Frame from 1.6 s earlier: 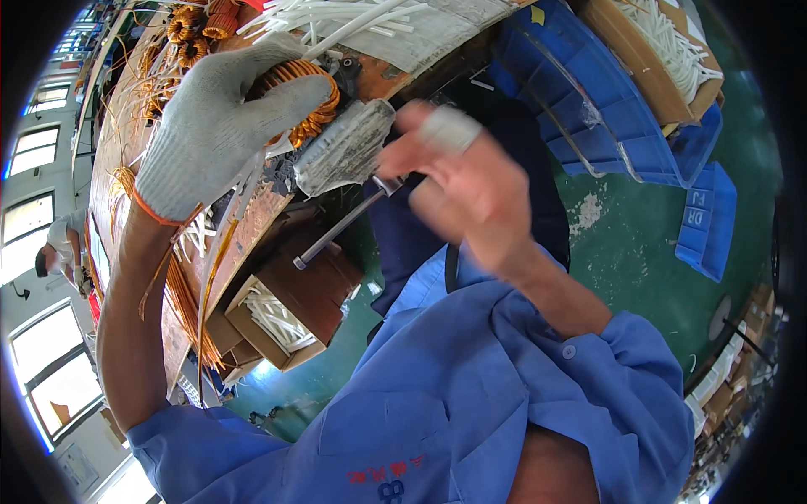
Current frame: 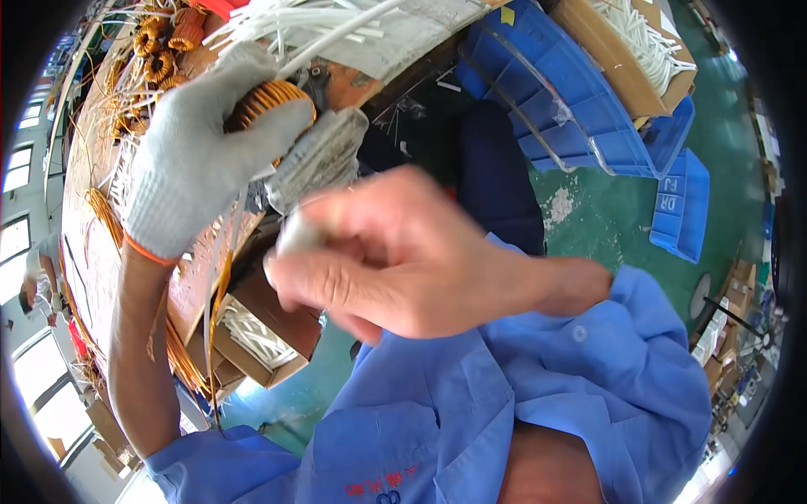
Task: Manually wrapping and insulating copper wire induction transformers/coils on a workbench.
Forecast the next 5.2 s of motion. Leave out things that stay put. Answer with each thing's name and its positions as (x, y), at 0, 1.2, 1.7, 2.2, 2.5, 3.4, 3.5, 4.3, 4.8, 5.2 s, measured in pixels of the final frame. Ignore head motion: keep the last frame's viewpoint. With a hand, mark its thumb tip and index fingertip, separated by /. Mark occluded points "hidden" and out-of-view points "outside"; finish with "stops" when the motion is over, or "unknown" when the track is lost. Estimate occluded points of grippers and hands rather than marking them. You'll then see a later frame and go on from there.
copper-wound toroidal coil: (271, 116) (259, 129) stops
metal vise handle: hidden (380, 176) (370, 194) (384, 183) stops
long copper wire strand: hidden hidden hidden hidden outside (501, 89) (540, 122) (651, 116) (580, 79) (551, 69)
short white insulating sleeve: hidden hidden hidden hidden hidden hidden hidden hidden (406, 223) (403, 255)
left hand: (285, 125)/(272, 95) (400, 246)/(397, 215) (184, 203)/(189, 189) (177, 238)/(184, 234) (339, 280)/(352, 285) outside/(487, 5) (534, 69)/(541, 80) (386, 101)/(436, 156) (427, 239)/(420, 193) (425, 269)/(425, 214)
right hand: (279, 274)/(283, 254) (390, 189)/(374, 176) (392, 210)/(389, 189) outside outside (557, 294)/(560, 292) (552, 268)/(556, 261) (549, 220)/(544, 183) (522, 218)/(512, 206) (483, 244)/(471, 230)

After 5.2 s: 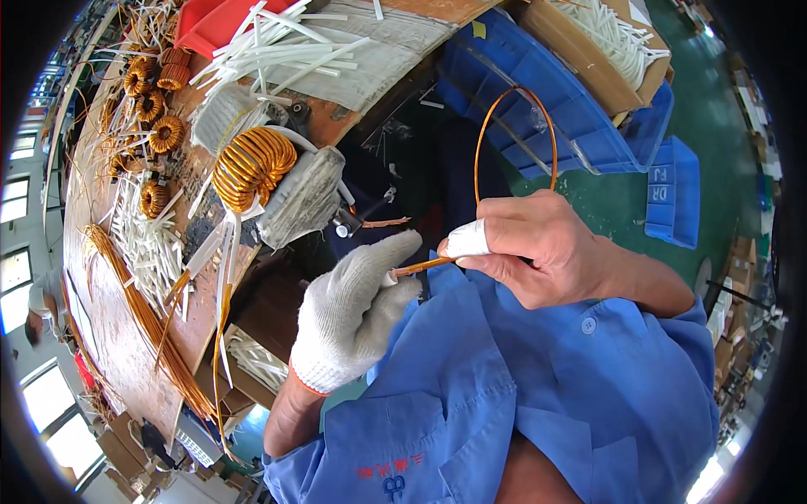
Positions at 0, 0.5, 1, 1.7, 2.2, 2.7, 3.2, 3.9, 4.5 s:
long copper wire strand: (514, 88) (515, 88) (525, 117) (535, 238) (534, 182) (353, 258) (491, 266) (328, 166) (334, 175)
short white insulating sleeve: (390, 277) (407, 293) hidden hidden hidden hidden hidden hidden hidden
long white insulating sleeve: hidden hidden hidden hidden hidden hidden (413, 258) (231, 141) (212, 185)
left hand: (412, 289)/(407, 238) (405, 303)/(412, 262) (390, 305)/(392, 288) (421, 283)/(424, 271) (413, 261)/(426, 236) (442, 256)/(450, 209) (487, 332)/(524, 325) (243, 179)/(237, 145) (257, 244)/(240, 210)
right hand: (462, 261)/(448, 249) (464, 276)/(465, 271) (459, 290)/(467, 275) (578, 67)/(590, 62) (481, 210)/(473, 187) (495, 261)/(471, 260) (482, 269)/(477, 264) (319, 182)/(316, 173) (325, 187)/(309, 171)

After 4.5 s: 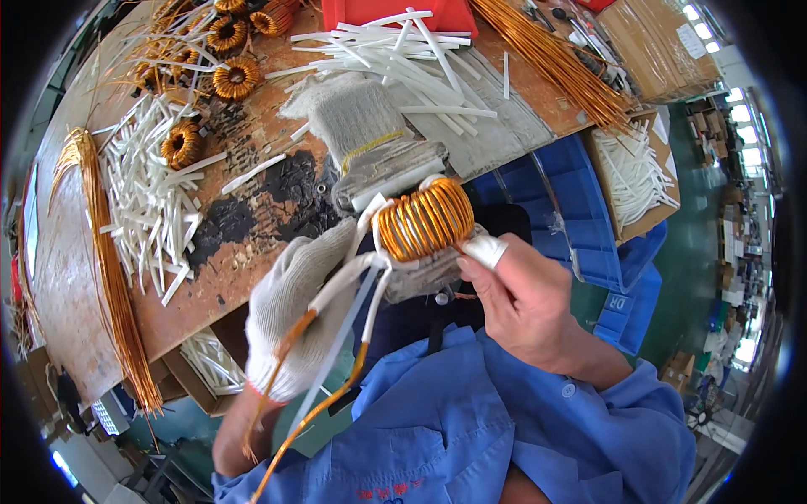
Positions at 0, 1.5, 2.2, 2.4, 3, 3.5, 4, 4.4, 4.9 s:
long copper wire strand: (485, 258) (492, 284) (489, 305) (489, 292) (450, 230) (450, 237) (451, 246) (451, 254) (480, 287)
long white insulating sleeve: (376, 208) (375, 224) (366, 248) (379, 220) (373, 212) stops
white zip tie: hidden hidden outside (636, 282) (393, 313) (407, 246) (399, 283) (400, 271) (453, 248)
left hand: (351, 278)/(346, 232) (366, 252)/(354, 233) (342, 258)/(325, 211) (321, 268)/(306, 226) (337, 238)/(343, 218) (338, 281)/(346, 274) (389, 312)/(376, 304) (392, 312)/(372, 292) (347, 261)/(340, 253)
right hand: (465, 261)/(462, 241) outside outside (706, 375)/(722, 340) (469, 333)/(456, 324) (427, 260)/(431, 221) (413, 270)/(433, 244) (405, 290)/(398, 284) (519, 223)/(521, 203)

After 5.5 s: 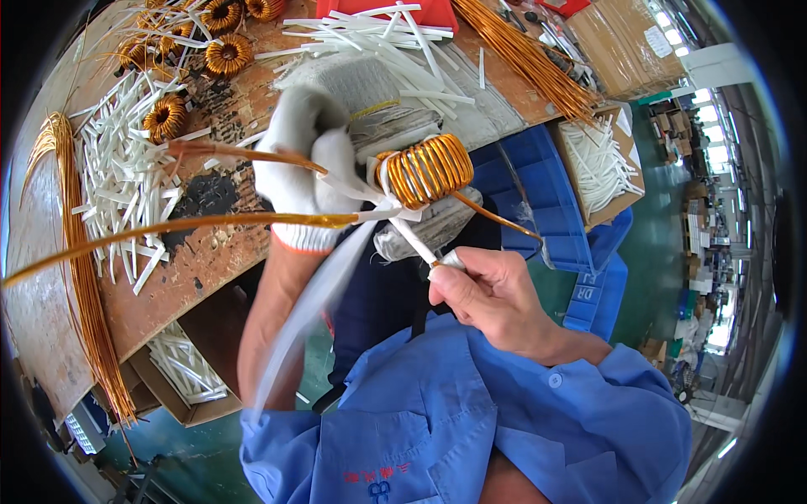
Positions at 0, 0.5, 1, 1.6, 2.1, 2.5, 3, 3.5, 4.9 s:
long copper wire strand: (497, 218) (497, 218) (486, 206) (525, 235) (498, 223) (492, 223) (470, 210) (424, 313) (480, 116)
long white insulating sleeve: (372, 170) (377, 170) (373, 165) (383, 168) (391, 170) (378, 164) (390, 175) stops
white zip tie: (353, 192) (320, 231) (320, 231) (293, 283) (353, 245) (296, 309) stops
left hand: (348, 127)/(341, 129) (382, 225)/(325, 185) (396, 214)/(375, 179) (378, 215)/(378, 191) (371, 229)/(334, 180) (320, 177)/(327, 157) (360, 306)/(301, 259) (418, 232)/(392, 122) (376, 160)/(367, 182)
right hand: (435, 271)/(439, 299) (436, 255)/(436, 279) (417, 284)/(394, 240) (317, 264)/(317, 237) (291, 326)/(317, 323) (376, 250)/(369, 263) (494, 232)/(478, 220) (422, 325)/(454, 328) (395, 120)/(399, 106)

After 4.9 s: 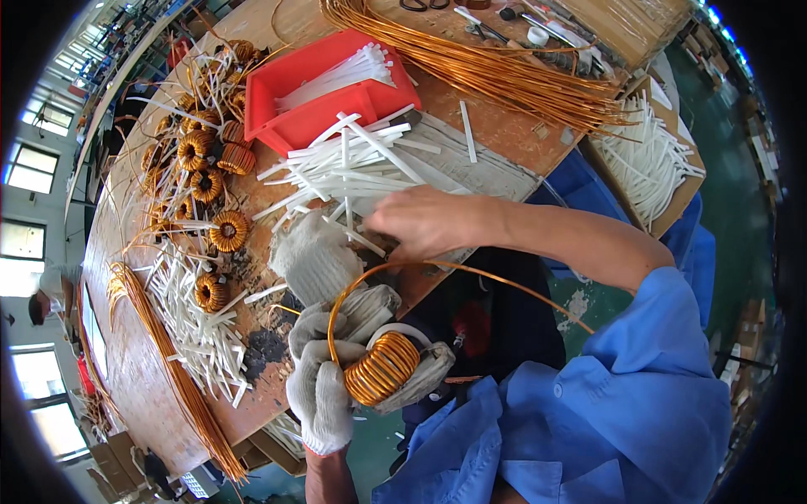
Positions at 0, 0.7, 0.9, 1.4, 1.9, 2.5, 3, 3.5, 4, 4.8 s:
long copper wire strand: (435, 263) (459, 235) (440, 232) (541, 280) (428, 226) (64, 277) (223, 319) (513, 398) (552, 388) (108, 402)
left hand: (335, 367)/(354, 355) (324, 355)/(336, 345) (319, 356)/(310, 322) (285, 327)/(291, 293) (309, 345)/(327, 309) (327, 360)/(341, 334) (325, 341)/(349, 318) (317, 319)/(318, 286) (507, 427)/(483, 426) outside/(203, 482)
right hand: (381, 255)/(384, 233) (408, 121)/(402, 109) (451, 212)/(448, 218) (545, 287)/(544, 275) (524, 254)/(515, 255) (183, 177)/(204, 201) (424, 414)/(412, 418) (608, 388)/(576, 401) (703, 322)/(690, 306) (237, 253)/(275, 253)

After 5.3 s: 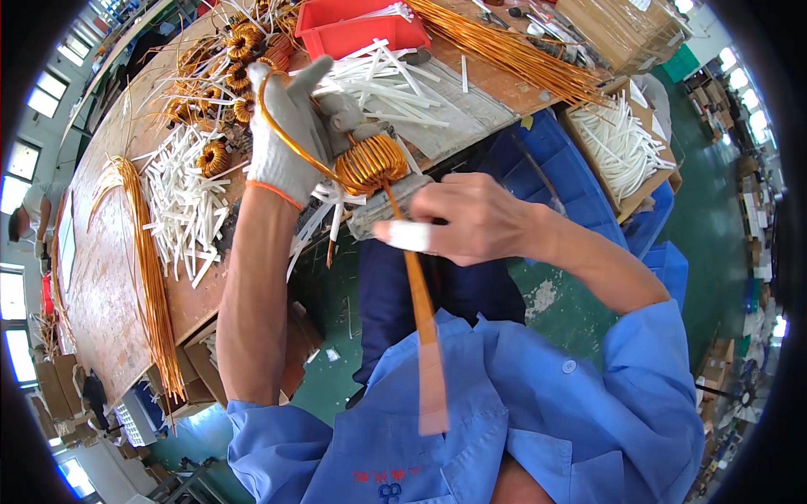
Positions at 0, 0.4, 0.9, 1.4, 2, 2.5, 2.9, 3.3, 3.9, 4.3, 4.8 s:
long copper wire strand: (391, 202) (410, 288) (404, 408) (501, 282) (491, 283) (588, 274) (325, 104) (271, 18) (537, 215) (536, 207) (584, 204)
left hand: (256, 63)/(327, 63) (363, 188)/(323, 140) (383, 178)/(332, 132) (386, 176)/(340, 133) (358, 157)/(346, 142) (501, 285)/(471, 261) (464, 187)/(428, 215) (365, 3)/(350, 4) (340, 102)/(348, 113) (387, 164)/(359, 129) (384, 202)/(341, 116)
right hand: (416, 218)/(396, 210) (399, 380)/(411, 362) (405, 417)/(425, 378) (513, 290)/(473, 337) (501, 317)/(474, 343) (698, 126)/(658, 98) (395, 24)/(383, 11) (300, 89)/(309, 105) (523, 207)/(516, 205) (567, 202)/(502, 262) (612, 169)/(579, 139)

